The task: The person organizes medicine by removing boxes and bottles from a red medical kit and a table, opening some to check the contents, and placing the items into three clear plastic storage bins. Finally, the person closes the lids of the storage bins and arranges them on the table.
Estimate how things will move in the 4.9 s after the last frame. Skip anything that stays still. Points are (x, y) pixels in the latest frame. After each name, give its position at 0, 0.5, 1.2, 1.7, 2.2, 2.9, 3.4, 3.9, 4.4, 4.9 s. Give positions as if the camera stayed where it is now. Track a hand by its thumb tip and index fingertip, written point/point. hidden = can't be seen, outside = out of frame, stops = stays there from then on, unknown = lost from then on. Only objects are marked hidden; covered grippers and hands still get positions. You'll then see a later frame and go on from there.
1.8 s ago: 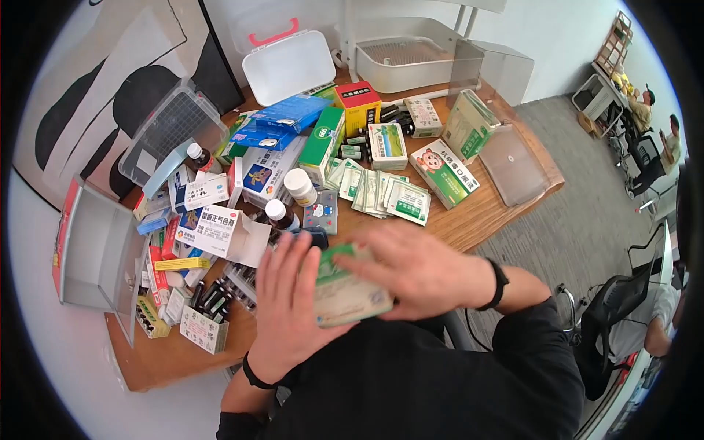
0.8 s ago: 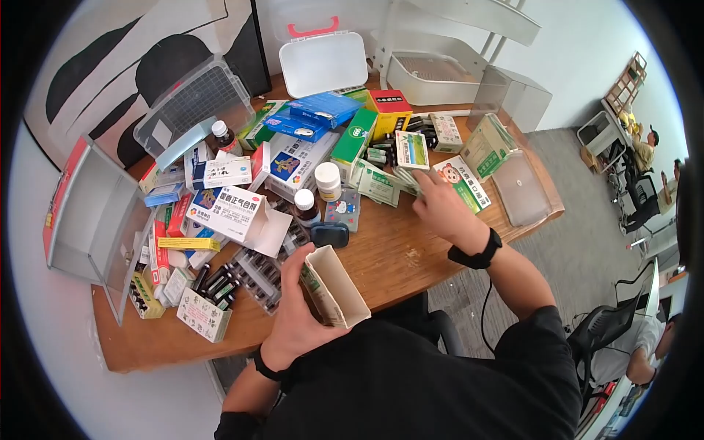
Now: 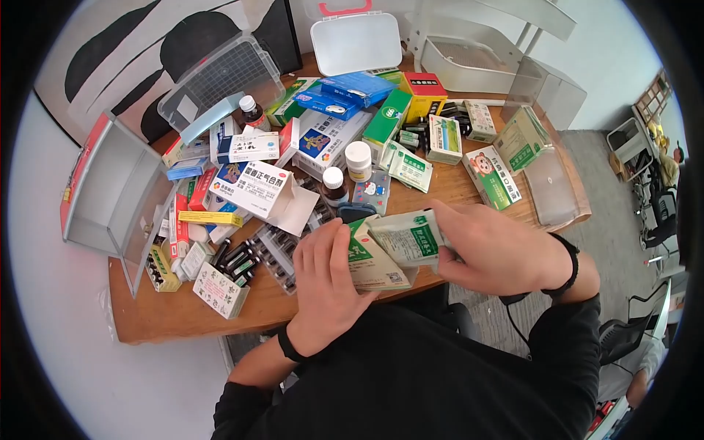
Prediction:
green and beige medicine box: (376, 260) (380, 255) (377, 267) (378, 257) (368, 264) (366, 263) (359, 280) (362, 277) (353, 267) (355, 265)
bunch of green and white sachets: (409, 238) (405, 241) (391, 243) (387, 212) (370, 237) (375, 233) (351, 282) (356, 279) (350, 270) (354, 278)
small bunch of green and white sachets: hidden hidden (442, 276) hidden hidden hidden (386, 243) (389, 241) (385, 245) (388, 276)
left hand: (373, 280)/(347, 225) (376, 278)/(355, 223) (385, 288)/(349, 226) (385, 289)/(339, 225) (386, 282)/(335, 221) (389, 280)/(332, 224) (389, 313)/(327, 235) (387, 307)/(322, 235) (383, 306)/(321, 231) (326, 287)/(345, 260)
right hand: (442, 257)/(441, 226) (434, 261)/(432, 233) (401, 230)/(391, 205) (388, 194)/(376, 179) (378, 212)/(363, 194) (372, 231)/(356, 202) (397, 240)/(400, 206) (395, 244)/(399, 216) (386, 243)/(387, 219) (426, 278)/(386, 260)

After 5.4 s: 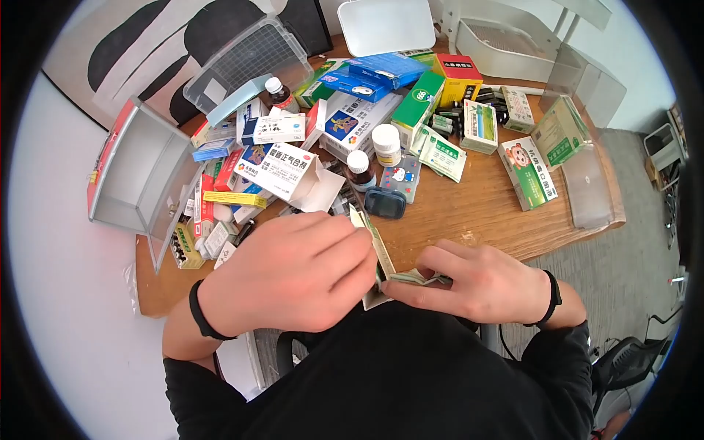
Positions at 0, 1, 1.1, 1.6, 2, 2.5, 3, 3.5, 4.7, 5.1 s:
green and beige medicine box: (376, 262) (369, 261) (369, 261) (394, 262) (396, 265) (398, 266) (389, 262) (382, 257) (386, 253) (391, 258)
bunch of green and white sachets: (361, 225) (369, 263) (369, 263) hidden hidden hidden hidden hidden hidden hidden
small bunch of green and white sachets: (418, 278) (418, 277) (438, 263) (394, 249) (407, 255) (400, 257) (390, 248) (386, 255) hidden hidden
stack of green and white sachets: (440, 154) (440, 154) (440, 154) (440, 154) (440, 154) (440, 154) (440, 154) (434, 151) (418, 210) (394, 234)
left hand: (339, 280)/(359, 255) (365, 306)/(369, 207) (388, 317)/(370, 190) (428, 287)/(354, 206) (429, 290)/(364, 214) (429, 285)/(359, 213) (423, 290)/(352, 211) (407, 291)/(375, 229) (412, 281)/(369, 239) (419, 278)/(369, 235)
right hand: (437, 296)/(392, 288) (452, 289)/(414, 271) (464, 268)/(434, 250) (421, 265)/(398, 235) (424, 264)/(400, 241) (384, 249)/(372, 221) (402, 268)/(391, 242) (438, 169)/(440, 153) (406, 223)/(411, 203) (400, 250)/(408, 238)

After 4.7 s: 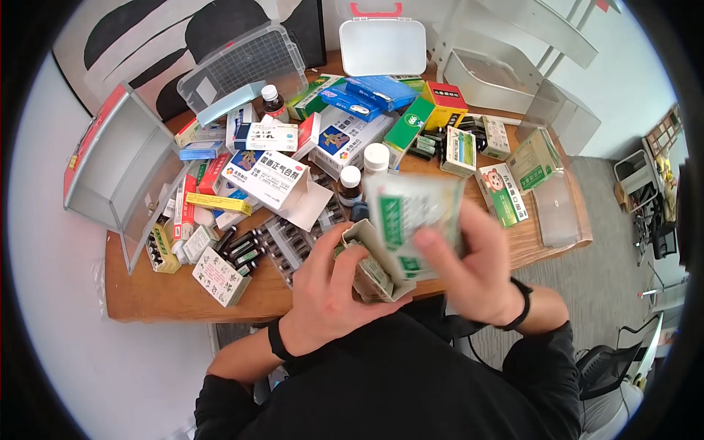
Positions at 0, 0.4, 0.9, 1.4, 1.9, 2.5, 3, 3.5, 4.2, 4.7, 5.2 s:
green and beige medicine box: (376, 264) (382, 268) (378, 266) (367, 267) (550, 142) (532, 152) (545, 155) (526, 164) (518, 164) stops
green and beige medicine box: (535, 159) (535, 159) (535, 159) (535, 159) (535, 159) (535, 159) (535, 159) (541, 173) (547, 187) (544, 188) (559, 165)
stack of green and white sachets: (414, 223) (385, 246) (376, 250) (381, 264) hidden hidden hidden hidden hidden hidden hidden
left hand: (402, 290)/(366, 249) (408, 287)/(368, 245) (406, 292)/(367, 232) (398, 297)/(361, 233) (357, 304)/(319, 238) (358, 295)/(329, 236) (353, 289)/(322, 232) (356, 287)/(327, 230) (347, 284)/(319, 229) stops
right hand: (409, 234)/(414, 216) (395, 260)/(404, 248) (390, 267)/(397, 255) (381, 293)/(395, 247) (579, 155)/(582, 141) (553, 141)/(556, 130) (562, 145)/(567, 146) (540, 152)/(549, 148) (557, 175)/(564, 179) (544, 182)/(550, 188) (557, 164)/(569, 160)

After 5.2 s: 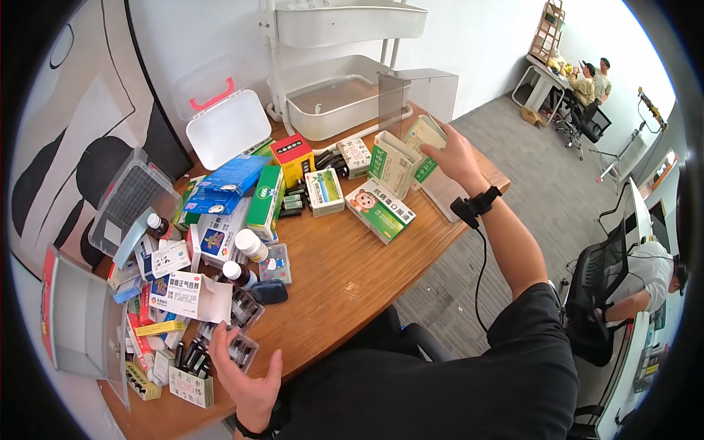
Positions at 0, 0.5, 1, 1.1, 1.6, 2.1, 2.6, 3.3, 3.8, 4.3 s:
green and beige medicine box: (425, 146) (395, 143) (405, 137) stops
white vial box with landscape picture: (324, 191) (324, 191) (324, 191) (324, 191) (324, 191) (320, 191) (320, 210) (330, 216) (331, 223) (310, 329)
left hand: (272, 357)/(222, 328) (272, 356)/(221, 333) (267, 377)/(254, 383) (263, 381)/(252, 395) unknown
right hand: (422, 147)/(435, 134) (387, 150)/(406, 130) (388, 195)/(403, 171) (369, 258)/(384, 250) (347, 300)/(368, 300) (325, 215)/(321, 176) (317, 232)/(325, 185) (320, 226)/(326, 196) (331, 226)/(325, 203) (315, 336)/(309, 309)

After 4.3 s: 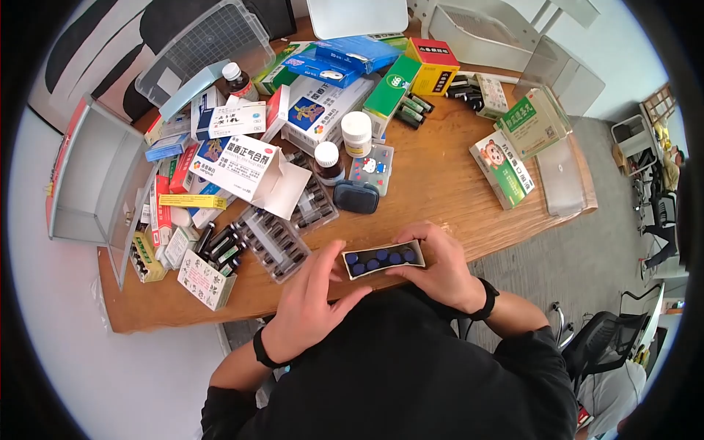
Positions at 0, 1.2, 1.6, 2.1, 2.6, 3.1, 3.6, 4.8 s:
white vial box with landscape picture: (384, 260) (379, 270) (381, 265) (370, 256) (362, 262) (370, 253) stops
left hand: (363, 288)/(342, 247) (354, 273)/(343, 242) (357, 257)/(348, 233) (359, 268)/(345, 225) (347, 273)/(333, 236) (353, 278)/(337, 235) (359, 273)/(346, 235) (331, 283)/(343, 266)
right hand: (390, 271)/(401, 238) (399, 272)/(396, 239) (399, 252)/(393, 232) (390, 253)/(387, 221) (380, 260)/(376, 228) (387, 270)/(383, 226) (388, 268)/(385, 232) (396, 270)/(394, 222)

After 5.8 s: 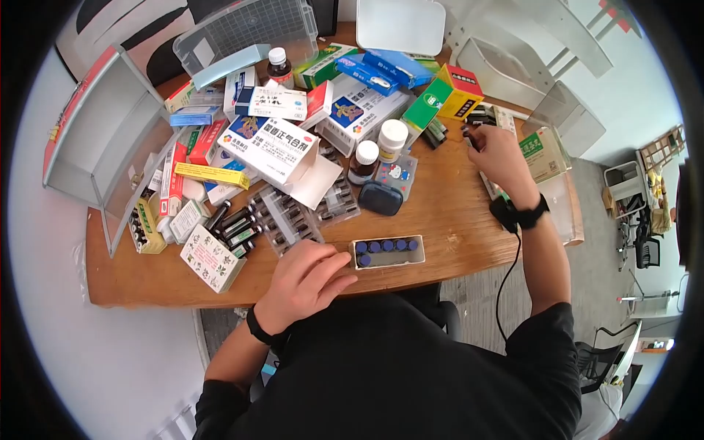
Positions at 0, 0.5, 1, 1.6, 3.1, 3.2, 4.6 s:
dark vial with blue cap: (473, 140) (391, 256) (387, 263) hidden hidden hidden hidden
dark vial with blue cap: (435, 133) (435, 133) (435, 133) (435, 133) (440, 117) (443, 118) (418, 251)
left hand: (352, 277)/(347, 256) (380, 273)/(383, 249) (385, 270)/(385, 253) (375, 274)/(379, 259) (392, 275)/(390, 262) (394, 276)/(391, 263) (404, 261)/(412, 245)
right hand: (468, 148)/(474, 142) (390, 268)/(387, 244) (419, 253)/(417, 223) (440, 128)/(442, 124) (448, 132)/(446, 131) (452, 128)/(449, 127) (443, 228)/(437, 215)

